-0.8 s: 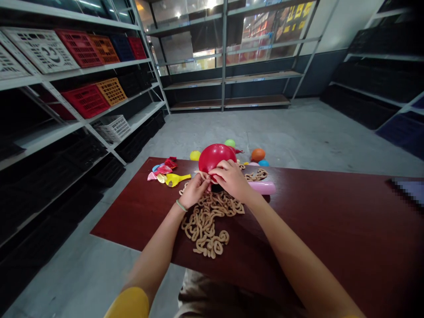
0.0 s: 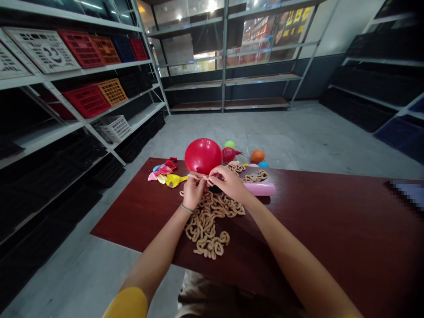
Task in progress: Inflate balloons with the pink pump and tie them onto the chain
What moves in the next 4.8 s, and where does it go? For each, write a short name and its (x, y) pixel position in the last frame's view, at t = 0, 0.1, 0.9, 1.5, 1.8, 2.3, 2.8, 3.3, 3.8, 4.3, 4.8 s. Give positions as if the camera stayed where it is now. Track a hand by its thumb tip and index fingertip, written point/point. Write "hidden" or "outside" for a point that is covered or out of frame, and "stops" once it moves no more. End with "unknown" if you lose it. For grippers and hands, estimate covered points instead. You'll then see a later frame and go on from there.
red inflated balloon: (203, 157) (199, 156) (203, 155) (209, 162) (208, 162) (213, 162) (212, 162) (240, 119) (238, 142) stops
left hand: (205, 177)/(203, 178) (206, 178)/(203, 178) (209, 181)/(206, 182) (206, 175)/(204, 178) (205, 173)/(203, 177) (204, 172)/(201, 176) (205, 173)/(202, 175) (239, 156)/(236, 146) (226, 159)/(227, 154) (177, 181)/(178, 177) (182, 181)/(185, 184)
right hand: (210, 177)/(209, 179) (211, 177)/(209, 177) (214, 178)/(212, 182) (217, 174)/(214, 177) (213, 176)/(213, 177) (219, 177)/(219, 180) (222, 176)/(220, 175) (263, 179)/(258, 173) (254, 185)/(248, 180) (198, 182)/(195, 181) (190, 174)/(188, 175)

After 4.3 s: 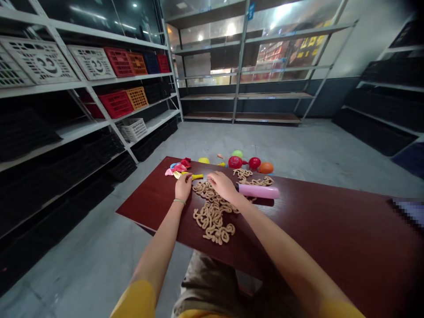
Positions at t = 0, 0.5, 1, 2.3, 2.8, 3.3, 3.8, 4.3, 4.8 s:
yellow balloon with cartoon print: (192, 177) (190, 174) (207, 169) (201, 166) (202, 165) (208, 167) (208, 169) (215, 165) (202, 155)
pink hand pump: (252, 191) (252, 191) (252, 191) (245, 189) (242, 190) (243, 189) (244, 187) (248, 187) (250, 189)
left hand: (192, 176)/(193, 173) (197, 177)/(199, 180) (202, 171)/(208, 169) (207, 167)/(204, 166) (212, 168)/(206, 167) (217, 170)/(210, 167) (218, 167)/(219, 170) (220, 158)/(228, 162) (210, 146)/(214, 154)
right hand: (211, 179)/(208, 178) (203, 172)/(201, 173) (209, 177)/(211, 174) (253, 198)/(248, 184) (249, 199)/(245, 185) (248, 198)/(245, 184) (250, 197)/(250, 183) (253, 195)/(253, 182) (252, 197)/(256, 187)

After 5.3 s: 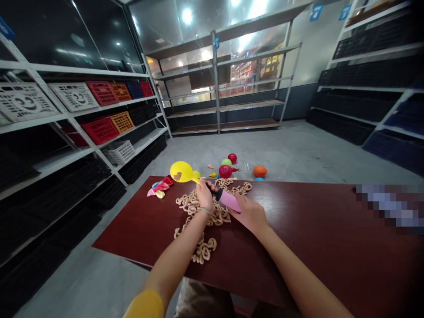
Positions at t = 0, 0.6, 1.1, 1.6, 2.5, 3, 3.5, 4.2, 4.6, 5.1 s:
yellow balloon with cartoon print: (182, 172) (168, 162) (151, 166) (185, 163) (161, 140) (182, 161) (167, 147) (167, 149) (161, 155) (185, 160)
left hand: (202, 175)/(205, 181) (186, 167)/(188, 175) (175, 168)/(176, 175) (202, 171)/(207, 178) (185, 151)/(191, 158) (205, 166)/(209, 174) (192, 157)/(198, 164) (194, 156)/(200, 163) (181, 156)/(186, 164) (206, 168)/(211, 175)

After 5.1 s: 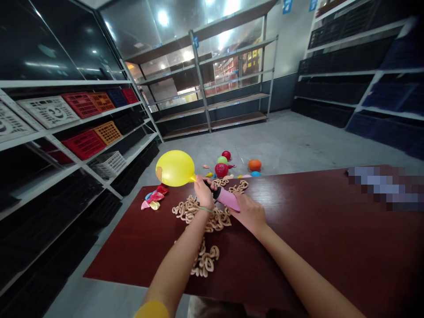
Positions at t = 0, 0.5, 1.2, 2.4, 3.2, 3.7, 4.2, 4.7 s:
yellow balloon with cartoon print: (176, 168) (154, 173) (148, 163) (140, 153) (146, 155) (169, 169) (160, 164) (139, 149)
left hand: (199, 173)/(204, 180) (181, 170)/(185, 175) (178, 166)/(183, 171) (173, 161)/(178, 167) (174, 154)/(180, 161) (193, 165)/(198, 173) (190, 168)/(195, 174) (173, 160)/(178, 165)

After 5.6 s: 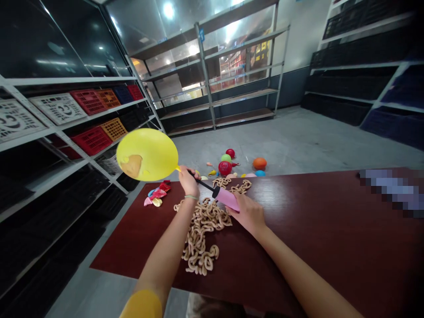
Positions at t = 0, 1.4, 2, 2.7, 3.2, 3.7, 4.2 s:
yellow balloon with cartoon print: (147, 155) (139, 186) (168, 172) (193, 172) (196, 164) (200, 168) (217, 169)
short beige cord piece: hidden hidden hidden hidden (220, 205) (215, 194) (184, 194)
left hand: (182, 165)/(188, 170) (175, 176)/(181, 178) (193, 188)/(198, 191) (200, 193)/(202, 205) (200, 194)/(201, 199) (205, 196)/(205, 203) (209, 199)/(207, 202)
right hand: (230, 205)/(234, 195) (231, 207)/(232, 192) (231, 207)/(229, 194) (224, 216)/(219, 213) (231, 200)/(231, 197) (215, 181)/(215, 182) (187, 176)/(187, 177)

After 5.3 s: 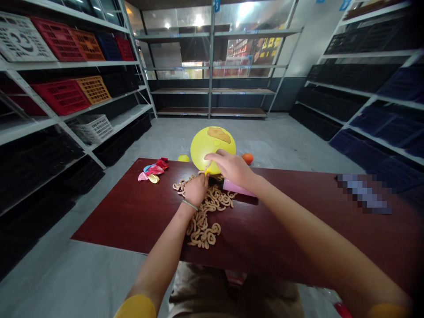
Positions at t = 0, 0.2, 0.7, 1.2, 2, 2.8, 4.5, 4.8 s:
yellow balloon with cartoon print: (213, 149) (218, 151) (215, 150) (232, 152) (237, 143) (231, 154) (211, 138) (205, 146)
short beige cord piece: (205, 171) (218, 158) (221, 188) (220, 185) (219, 179) (243, 190) (208, 169) (211, 166)
left hand: (208, 175)/(204, 179) (208, 173)/(206, 180) (210, 174)/(208, 184) (219, 181)/(215, 192) (219, 177)/(220, 179) (214, 175)/(216, 177) (201, 168)/(205, 169) (197, 167)/(201, 170)
right hand: (217, 162)/(207, 162) (241, 146)/(228, 148) (239, 201)/(229, 201) (222, 181)/(206, 177) (231, 173)/(212, 172) (242, 169)/(242, 169) (214, 166)/(212, 166) (224, 162)/(223, 161)

